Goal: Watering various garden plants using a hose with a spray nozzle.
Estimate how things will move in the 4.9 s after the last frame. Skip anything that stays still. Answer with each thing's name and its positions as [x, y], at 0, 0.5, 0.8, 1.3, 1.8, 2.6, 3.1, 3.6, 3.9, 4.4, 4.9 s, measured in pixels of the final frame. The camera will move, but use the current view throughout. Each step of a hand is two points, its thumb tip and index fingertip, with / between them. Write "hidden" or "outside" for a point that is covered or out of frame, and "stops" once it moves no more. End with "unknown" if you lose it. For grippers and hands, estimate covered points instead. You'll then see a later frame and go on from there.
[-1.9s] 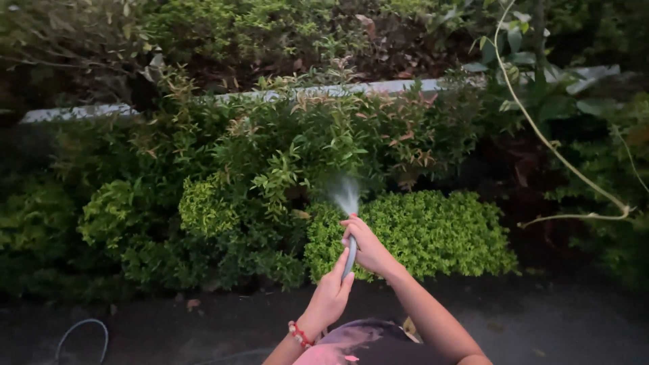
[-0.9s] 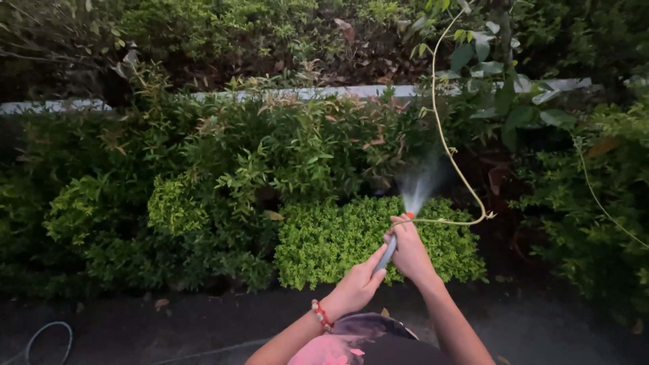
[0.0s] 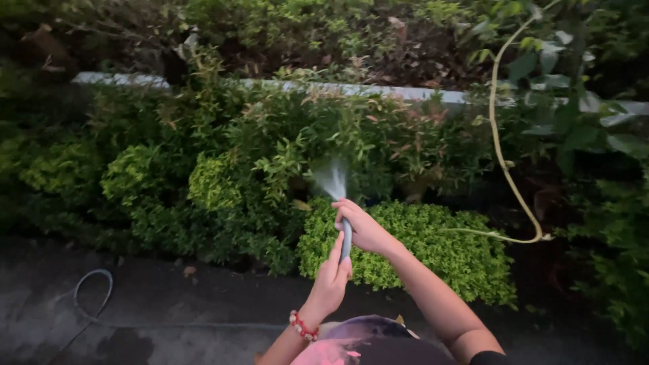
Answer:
gray garden hose with orange spray nozzle: [346, 224] [277, 227] [238, 224] [188, 223] [197, 206] [224, 186] [221, 193] [221, 198] [225, 198] [223, 206] [214, 210]
left hand: [347, 258]/[343, 232] [288, 265]/[278, 238] [254, 258]/[243, 234] [204, 251]/[191, 233] [219, 237]/[206, 219] [263, 211]/[243, 200] [262, 214]/[239, 205] [259, 221]/[236, 211] [259, 221]/[238, 211] [258, 229]/[238, 219] [243, 229]/[227, 216]
right hand: [335, 225]/[339, 229] [267, 233]/[269, 234] [222, 234]/[226, 232] [172, 226]/[170, 213] [183, 212]/[184, 201] [221, 193]/[208, 177] [218, 202]/[204, 187] [216, 210]/[204, 190] [221, 211]/[210, 191] [218, 219]/[206, 198] [212, 221]/[195, 202]

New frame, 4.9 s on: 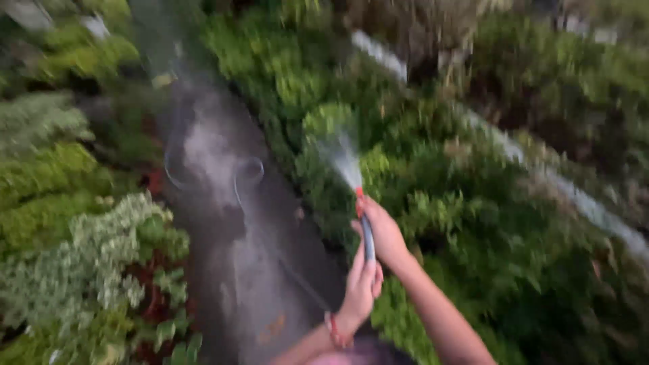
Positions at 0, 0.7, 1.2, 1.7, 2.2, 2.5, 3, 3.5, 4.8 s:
gray garden hose with orange spray nozzle: [364, 220] [372, 219] [370, 207] [374, 208] [375, 204] [369, 208] [361, 210] [374, 199] [407, 206]
left hand: [372, 260]/[368, 234] [377, 254]/[372, 230] [380, 242]/[372, 218] [383, 245]/[373, 218] [379, 248]/[370, 226] [379, 254]/[368, 232] [378, 259]/[371, 238] [395, 292]/[391, 295] [407, 309]/[398, 319]
right hand: [355, 224]/[357, 200] [358, 220]/[365, 200] [357, 209]/[360, 189] [364, 212]/[366, 190] [374, 214]/[371, 195] [362, 229]/[374, 201] [365, 229]/[363, 209] [379, 217]/[380, 198] [407, 224]/[408, 207]

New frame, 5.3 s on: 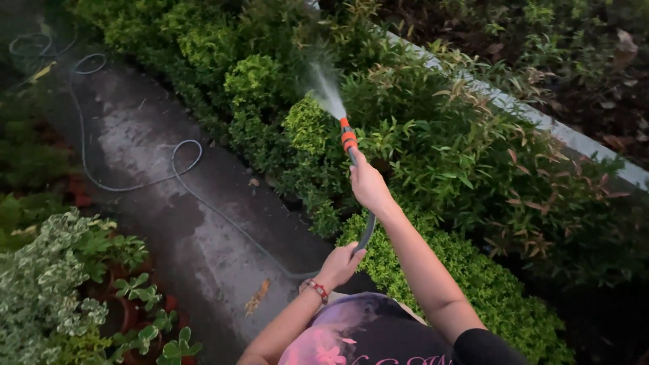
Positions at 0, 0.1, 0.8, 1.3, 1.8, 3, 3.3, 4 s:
gray garden hose with orange spray nozzle: [351, 151] [348, 150] [317, 162] [325, 161] [326, 165] [327, 158] [311, 171] [352, 169]
left hand: [366, 248]/[354, 261] [365, 249]/[354, 262] [356, 257]/[349, 268] [363, 255]/[360, 265] [372, 255]/[376, 254] [354, 265]/[350, 272] [343, 272]/[338, 284] [377, 278]/[375, 286]
right hand: [351, 172]/[352, 152] [348, 173]/[347, 152] [319, 184]/[316, 162] [328, 182]/[326, 162] [333, 182]/[326, 163] [324, 185]/[325, 161] [304, 198]/[306, 174] [350, 193]/[351, 170]

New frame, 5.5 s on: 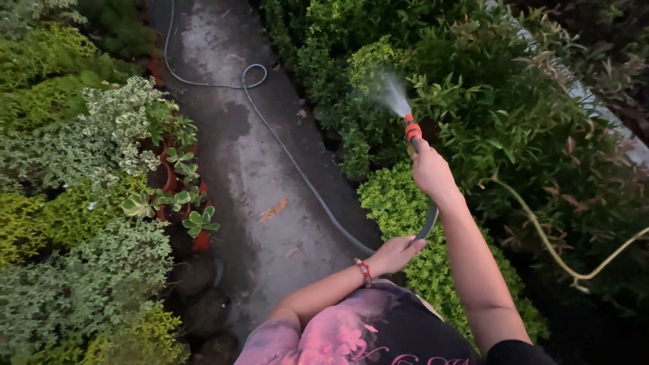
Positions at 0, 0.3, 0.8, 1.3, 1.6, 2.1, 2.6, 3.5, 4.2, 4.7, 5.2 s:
gray garden hose with orange spray nozzle: [415, 140] [398, 149] [381, 167] [392, 185] [403, 185] [431, 213] [438, 244] [430, 242] [425, 216] [428, 205] [443, 206]
left hand: [424, 238]/[417, 254] [402, 247]/[395, 261] [375, 269]/[368, 283] [379, 286]/[369, 299] [398, 288]/[388, 299] [457, 314]/[443, 324] [475, 342]/[461, 349] [462, 338]/[448, 347] [462, 315]/[452, 319] [459, 303]/[453, 303] [469, 307]/[461, 311]
right hand: [416, 157]/[416, 142] [396, 166]/[399, 152] [378, 184]/[384, 168] [386, 204]/[394, 187] [399, 205]/[404, 186] [434, 234]/[431, 215] [445, 263]/[437, 244] [440, 268]/[433, 245] [443, 256]/[433, 224] [452, 256]/[445, 222] [460, 255]/[455, 220]

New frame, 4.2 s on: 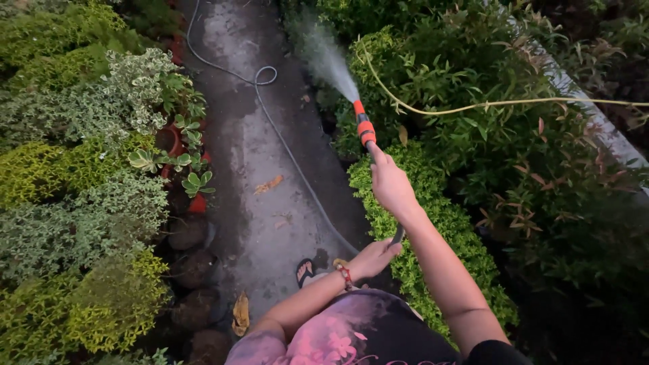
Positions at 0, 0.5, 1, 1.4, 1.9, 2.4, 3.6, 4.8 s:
gray garden hose with orange spray nozzle: [370, 145] [374, 135] [382, 131] [387, 134] [395, 155] [394, 170] [377, 209] [485, 256]
left hand: [401, 242]/[397, 253] [402, 236]/[400, 242] [404, 231]/[401, 242] [407, 237]/[404, 245] [415, 249]/[408, 254] [409, 257]/[400, 267] [370, 298]/[358, 302] [470, 355]/[448, 344]
right hand: [373, 167]/[371, 144] [377, 163]/[376, 136] [384, 162]/[383, 133] [390, 165]/[391, 136] [395, 180]/[394, 155] [397, 192]/[395, 170] [369, 236]/[375, 211] [485, 282]/[489, 259]

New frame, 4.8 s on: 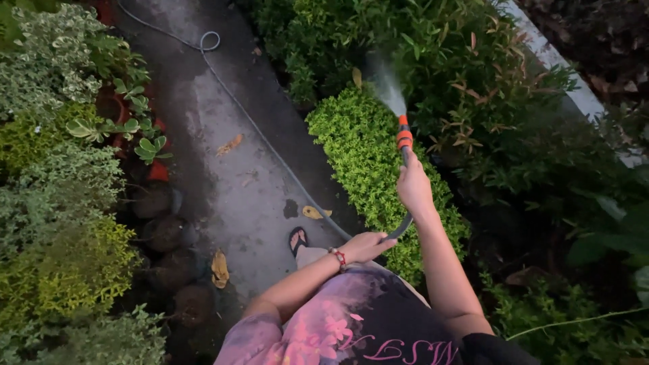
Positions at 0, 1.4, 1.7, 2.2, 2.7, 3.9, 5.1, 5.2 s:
gray garden hose with orange spray nozzle: [406, 150] [394, 158] [398, 152] [397, 148] [380, 157] [368, 163] [368, 135] [369, 135]
left hand: [399, 238]/[388, 240] [402, 242]/[389, 248] [403, 239]/[390, 249] [406, 237]/[393, 239] [404, 236]/[390, 245] [398, 236]/[387, 243] [401, 221]/[387, 232] [401, 222]/[387, 233]
right hand: [402, 168]/[407, 150] [396, 179]/[396, 160] [400, 174]/[401, 154] [400, 171]/[401, 151] [386, 179]/[379, 159] [372, 179]/[367, 164] [374, 168]/[369, 137] [375, 169]/[371, 137]

